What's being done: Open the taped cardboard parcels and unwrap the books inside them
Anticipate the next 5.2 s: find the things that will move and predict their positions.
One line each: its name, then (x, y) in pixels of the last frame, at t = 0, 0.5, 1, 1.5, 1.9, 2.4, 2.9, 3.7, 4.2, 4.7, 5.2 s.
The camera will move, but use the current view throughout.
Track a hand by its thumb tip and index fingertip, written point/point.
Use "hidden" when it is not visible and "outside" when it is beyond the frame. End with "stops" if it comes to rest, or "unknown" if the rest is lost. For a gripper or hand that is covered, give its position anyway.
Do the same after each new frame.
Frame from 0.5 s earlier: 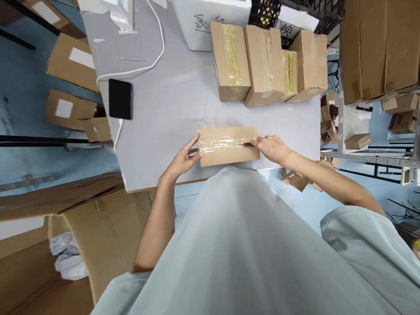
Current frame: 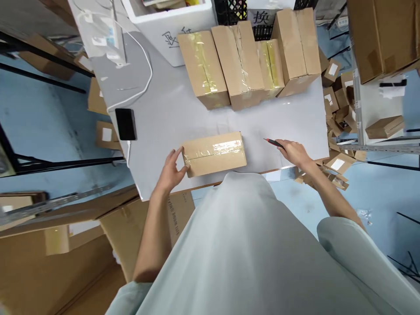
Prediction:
small cardboard parcel: (214, 154) (215, 153) (240, 146) (228, 145) (224, 147) (223, 147) (223, 149) (227, 148) stops
red and black utility knife: (276, 144) (265, 151) (271, 144) (261, 145) (214, 167) (207, 162) (206, 167) (230, 184) (259, 158) (255, 146) (251, 141)
left hand: (192, 163)/(183, 146) (230, 151)/(236, 129) (221, 152)/(218, 128) (203, 157)/(197, 134) (197, 142)/(198, 133) (197, 143)/(199, 135) (197, 145)/(201, 137) (195, 142)/(198, 136) (238, 123)/(242, 122) stops
right hand: (278, 147)/(274, 143) (265, 154)/(262, 153) (268, 147)/(266, 144) (258, 152)/(261, 141) (212, 175)/(214, 159) (208, 172)/(211, 157) (216, 187)/(213, 167) (232, 196)/(233, 178) (261, 170)/(262, 153) (259, 158)/(257, 143) (255, 155)/(254, 140)

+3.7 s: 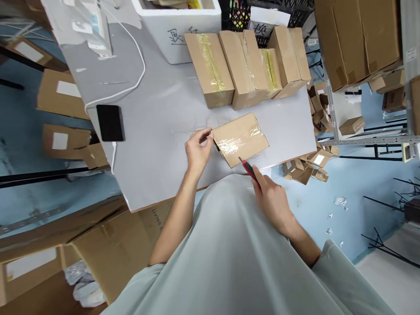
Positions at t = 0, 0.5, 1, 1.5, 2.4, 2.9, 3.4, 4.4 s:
red and black utility knife: (250, 171) (271, 147) (266, 137) (262, 133) (262, 132) (262, 131) (264, 135) (286, 142)
left hand: (212, 135)/(212, 130) (252, 117)/(254, 116) (251, 118)/(251, 120) (252, 117)/(251, 120) (252, 118)/(252, 121) (252, 118)/(251, 120) (253, 119)/(251, 121) (267, 156)/(268, 120)
right hand: (254, 181)/(251, 166) (275, 156)/(273, 143) (271, 147)/(267, 135) (267, 145)/(263, 133) (267, 144)/(262, 130) (268, 145)/(262, 129) (269, 153)/(263, 133) (288, 145)/(286, 141)

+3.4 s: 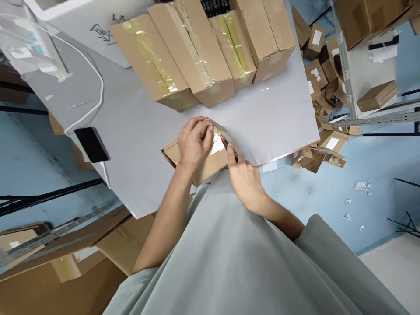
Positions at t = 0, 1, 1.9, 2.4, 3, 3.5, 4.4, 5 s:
small cardboard parcel: (199, 154) (205, 153) (151, 175) (139, 180) (213, 154) (210, 152) (212, 154) (214, 153)
red and black utility knife: (227, 145) (267, 146) (224, 150) (204, 151) (250, 142) (239, 149) (196, 163) (218, 154)
left hand: (211, 127)/(214, 126) (242, 165)/(235, 122) (187, 182)/(151, 153) (108, 188)/(92, 182) (177, 156)/(183, 149) (182, 170)/(179, 155) (193, 169)/(188, 151) (193, 167)/(189, 151)
right hand: (237, 167)/(226, 143) (266, 151)/(269, 142) unknown

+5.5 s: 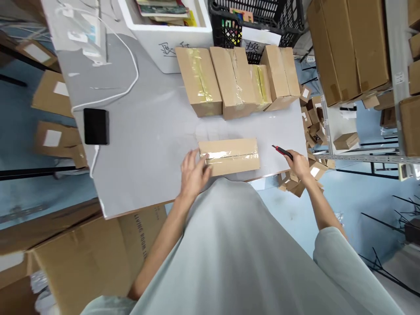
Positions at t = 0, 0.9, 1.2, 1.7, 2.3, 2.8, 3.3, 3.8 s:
small cardboard parcel: (228, 157) (222, 159) (211, 162) (209, 160) (212, 159) (211, 163) (213, 156) (213, 157)
red and black utility knife: (283, 152) (260, 151) stops
left hand: (213, 167)/(211, 155) (220, 174)/(224, 163) (208, 175)/(215, 169) (203, 186)/(209, 186) (198, 170)/(195, 161) (214, 170)/(212, 166) (222, 174)/(221, 169) (219, 174)/(221, 174)
right hand: (286, 155)/(284, 153) (256, 146)/(254, 142) (234, 163)/(229, 152) (238, 141)/(238, 137) (241, 143)/(246, 130) (233, 157)/(230, 148) (240, 133)/(242, 124) (218, 163)/(219, 164)

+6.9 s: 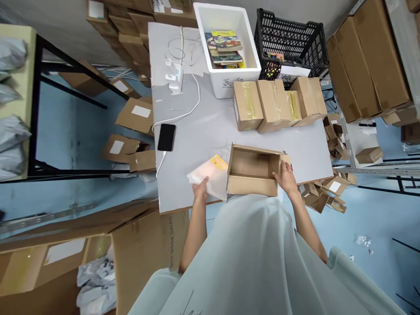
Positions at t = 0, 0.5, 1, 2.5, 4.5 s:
small cardboard parcel: (255, 171) (254, 169) (307, 156) (323, 159) (323, 159)
white foam wrapping sheet: (209, 179) (196, 182) (196, 182) (211, 182) (272, 172)
thin yellow book: (214, 169) (207, 168) (207, 168) (212, 170) (273, 155)
left hand: (211, 175)/(204, 177) (231, 170)/(230, 159) (294, 141)/(292, 135) (204, 182)/(186, 181) (269, 169)/(263, 173)
right hand: (274, 173)/(283, 161) (279, 175)/(278, 170) (320, 174)/(319, 170) (226, 178)/(229, 174) (264, 162)/(262, 159)

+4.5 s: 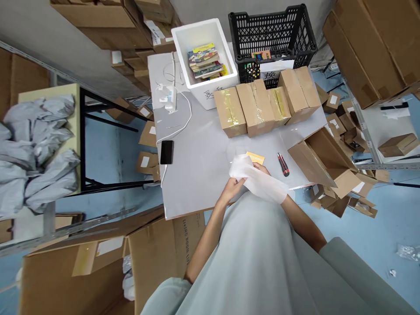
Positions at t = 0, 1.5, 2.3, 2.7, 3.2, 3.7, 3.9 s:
white foam wrapping sheet: (257, 179) (323, 155) (323, 161) (323, 161) hidden hidden hidden
thin yellow book: (255, 161) (288, 162) (256, 167) (240, 175) (175, 202) (138, 231) (146, 232)
left hand: (249, 177)/(246, 181) (328, 159)/(330, 150) (253, 173)/(247, 172) (241, 180)/(243, 179) (201, 186)/(210, 181) (186, 203)/(200, 198) (193, 201)/(206, 195)
right hand: (246, 169)/(246, 166) (327, 160)/(328, 151) (257, 178)/(259, 177) (252, 176)/(253, 175) (233, 181)/(232, 178) (220, 199)/(223, 195) (222, 201)/(225, 197)

